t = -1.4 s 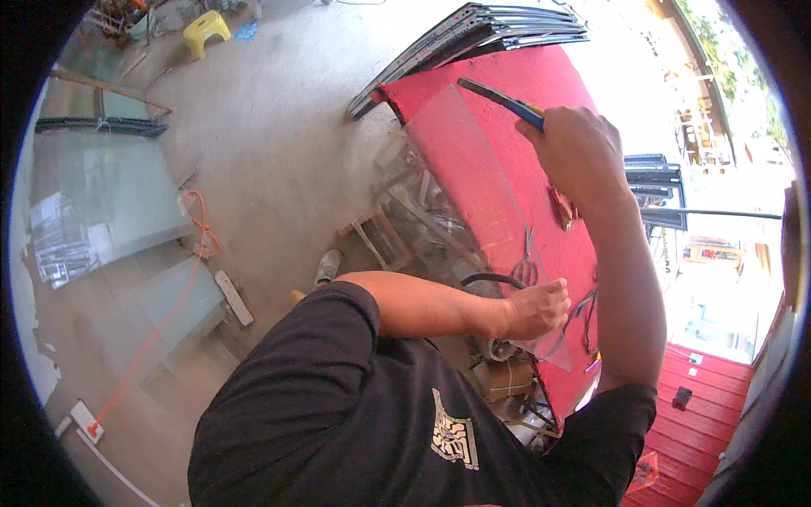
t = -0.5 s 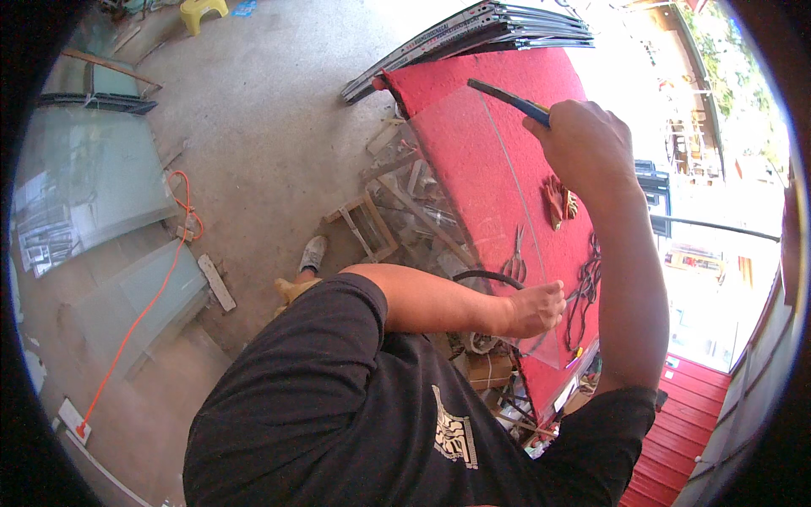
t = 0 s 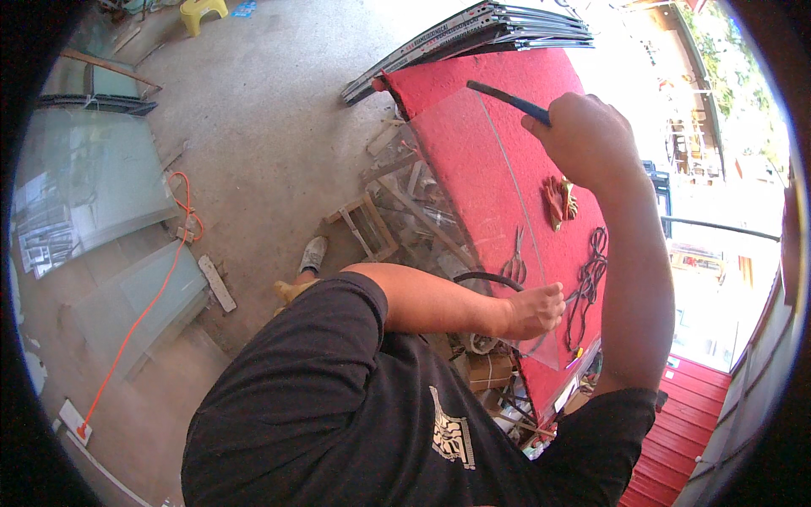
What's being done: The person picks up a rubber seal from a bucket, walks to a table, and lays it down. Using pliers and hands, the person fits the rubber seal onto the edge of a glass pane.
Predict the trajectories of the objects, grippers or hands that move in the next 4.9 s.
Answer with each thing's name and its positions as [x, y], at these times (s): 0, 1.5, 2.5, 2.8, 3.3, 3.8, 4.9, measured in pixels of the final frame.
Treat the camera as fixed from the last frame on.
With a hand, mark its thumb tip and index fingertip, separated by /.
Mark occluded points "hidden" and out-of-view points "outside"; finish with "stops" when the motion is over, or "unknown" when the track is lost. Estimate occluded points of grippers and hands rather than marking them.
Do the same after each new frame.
blue-handled pliers: [513, 101] [629, 296] [552, 232] stops
long black rubber seal: [489, 276] [568, 321] [534, 336] [509, 318] [582, 386] [568, 378] [501, 347]
left hand: [548, 324]/[547, 318] [550, 295]/[555, 294] [567, 254]/[572, 254] [573, 262]/[592, 259] [646, 419]/[654, 419] [642, 438]/[647, 439] unknown
right hand: [530, 120]/[564, 137] [626, 311]/[623, 328] [509, 308]/[516, 289] [495, 316]/[502, 305] [548, 352]/[547, 350] [551, 359]/[548, 356] [494, 363]/[497, 362]

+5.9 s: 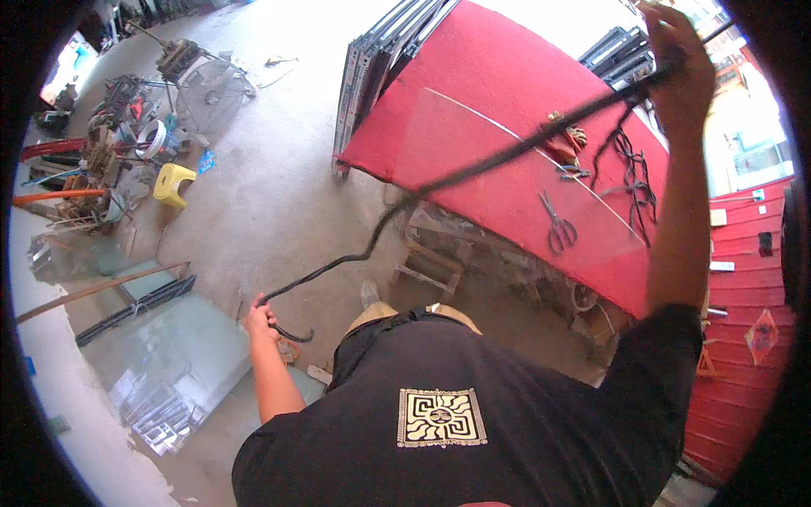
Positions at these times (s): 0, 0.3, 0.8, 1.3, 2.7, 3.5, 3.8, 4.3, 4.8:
long black rubber seal: [488, 162] [431, 181] [443, 221] [430, 187] [429, 197] [430, 201] [440, 201] [438, 191] [468, 208]
left hand: [266, 304]/[260, 295] [289, 335]/[285, 330] [306, 324]/[302, 325] [316, 320]/[322, 329] [355, 296]/[358, 285] [359, 271]/[369, 266] [389, 292]/[397, 291] [379, 303]/[385, 304] [347, 327]/[353, 325]
right hand: [645, 24]/[646, 5] [501, 111]/[502, 89] [468, 221]/[459, 191] [432, 280]/[426, 265] [370, 287]/[371, 280] [415, 286]/[416, 281] [434, 299]/[431, 287] [456, 293]/[459, 287] [465, 324]/[473, 319]

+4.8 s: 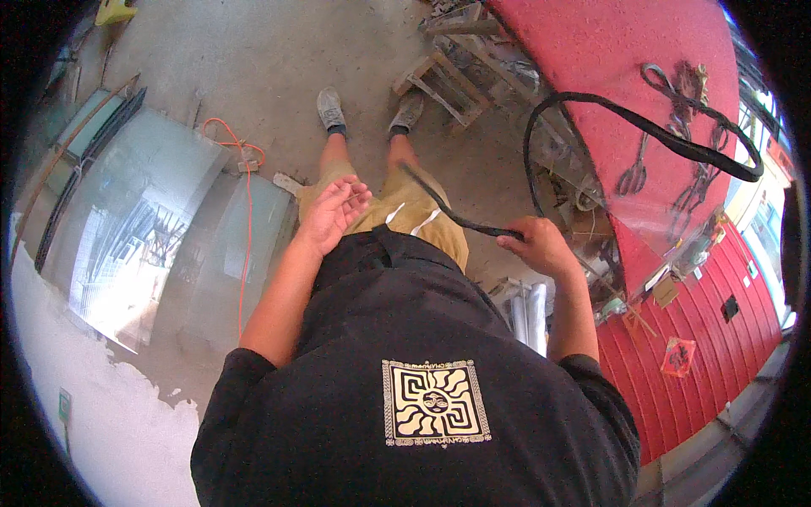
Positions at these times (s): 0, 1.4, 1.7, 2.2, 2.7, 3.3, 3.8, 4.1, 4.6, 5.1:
long black rubber seal: [577, 96] [505, 100] [477, 110] [488, 100] [500, 118] [481, 97] [488, 97] [482, 96] stops
left hand: [342, 184]/[350, 180] [369, 225]/[376, 212] [412, 241]/[424, 228] [418, 241]/[428, 228] [421, 254]/[432, 239] [420, 233]/[427, 218] [417, 231]/[421, 216] [417, 229]/[422, 214] [416, 228]/[421, 212] [418, 226]/[420, 219]
right hand: [503, 242]/[512, 234] [423, 190]/[437, 196] [416, 170]/[429, 176] [380, 80]/[398, 75] [380, 138]/[398, 135] [407, 103]/[379, 110] unknown

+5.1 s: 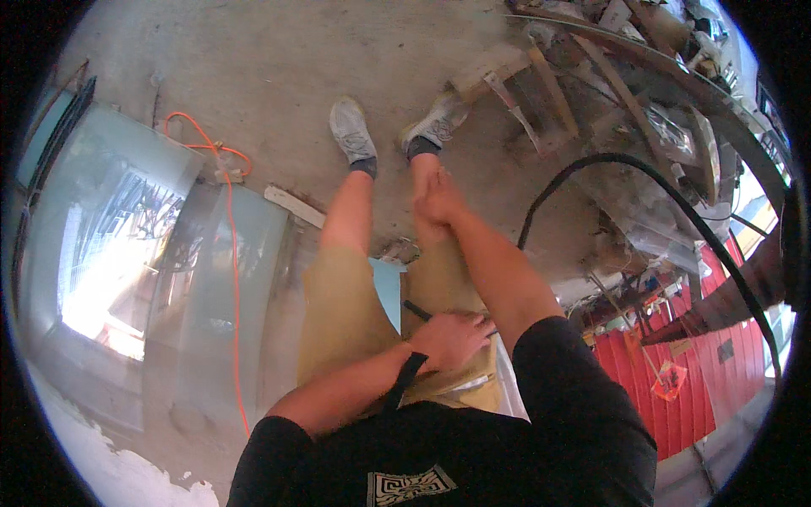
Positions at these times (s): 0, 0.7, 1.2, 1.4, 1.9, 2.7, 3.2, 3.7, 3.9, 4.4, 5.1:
long black rubber seal: [611, 157] [612, 161] [614, 161] [621, 156] [627, 155] [666, 191] [652, 210] [740, 274] [750, 296] [769, 341] hidden
left hand: [486, 342]/[488, 326] [485, 344]/[497, 317] [470, 339]/[483, 315] [465, 340]/[476, 321] [452, 347]/[456, 338] [471, 336]/[471, 316] [514, 323]/[512, 297] [489, 304]/[484, 282] [437, 310]/[432, 289] [323, 314]/[321, 294] [343, 316]/[333, 284]
right hand: [414, 199]/[432, 174] [424, 231]/[420, 211] [424, 277]/[422, 260] [446, 287]/[445, 263] [440, 307]/[441, 275] [517, 343]/[520, 325] [578, 327]/[587, 314] [562, 358]/[574, 339] [541, 371]/[553, 352] [551, 407]/[559, 375] [606, 404]/[604, 380]

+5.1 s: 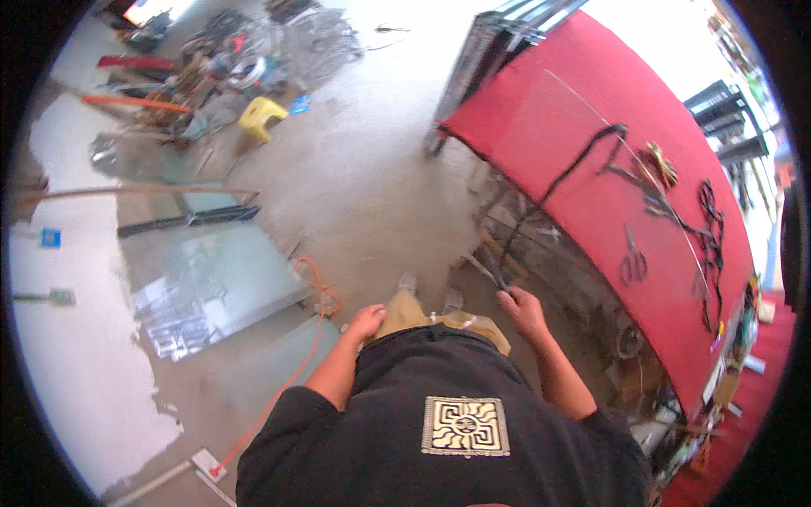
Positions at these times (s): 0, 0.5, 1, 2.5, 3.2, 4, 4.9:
long black rubber seal: [558, 184] [540, 84] [482, 140] [615, 221] hidden hidden hidden
left hand: [384, 313]/[382, 308] [349, 296]/[350, 297] [297, 228]/[301, 229] [251, 87]/[253, 90] [256, 80]/[256, 85] [259, 77]/[259, 81] [267, 89]/[269, 93]
right hand: [503, 296]/[506, 299] [549, 110]/[543, 87] [556, 86]/[572, 84] [531, 193]/[547, 192] [480, 160]/[497, 166] [332, 85]/[340, 92] [388, 31]/[396, 37]

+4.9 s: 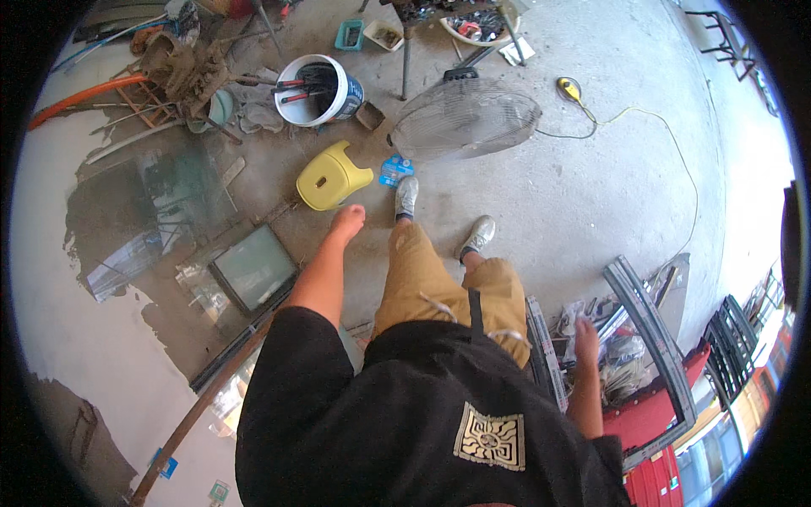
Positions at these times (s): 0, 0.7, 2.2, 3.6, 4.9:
metal floor fan: [465, 118] [462, 120] [392, 156] [415, 145] [415, 145]
left hand: [361, 212]/[364, 214] [398, 152]/[396, 136] [346, 179]/[346, 171] [345, 201]/[345, 193] [418, 353]/[423, 344]
right hand: [577, 322]/[577, 321] [465, 371]/[462, 373] [423, 374]/[420, 379] [414, 366]/[410, 365] [404, 429]/[402, 424]

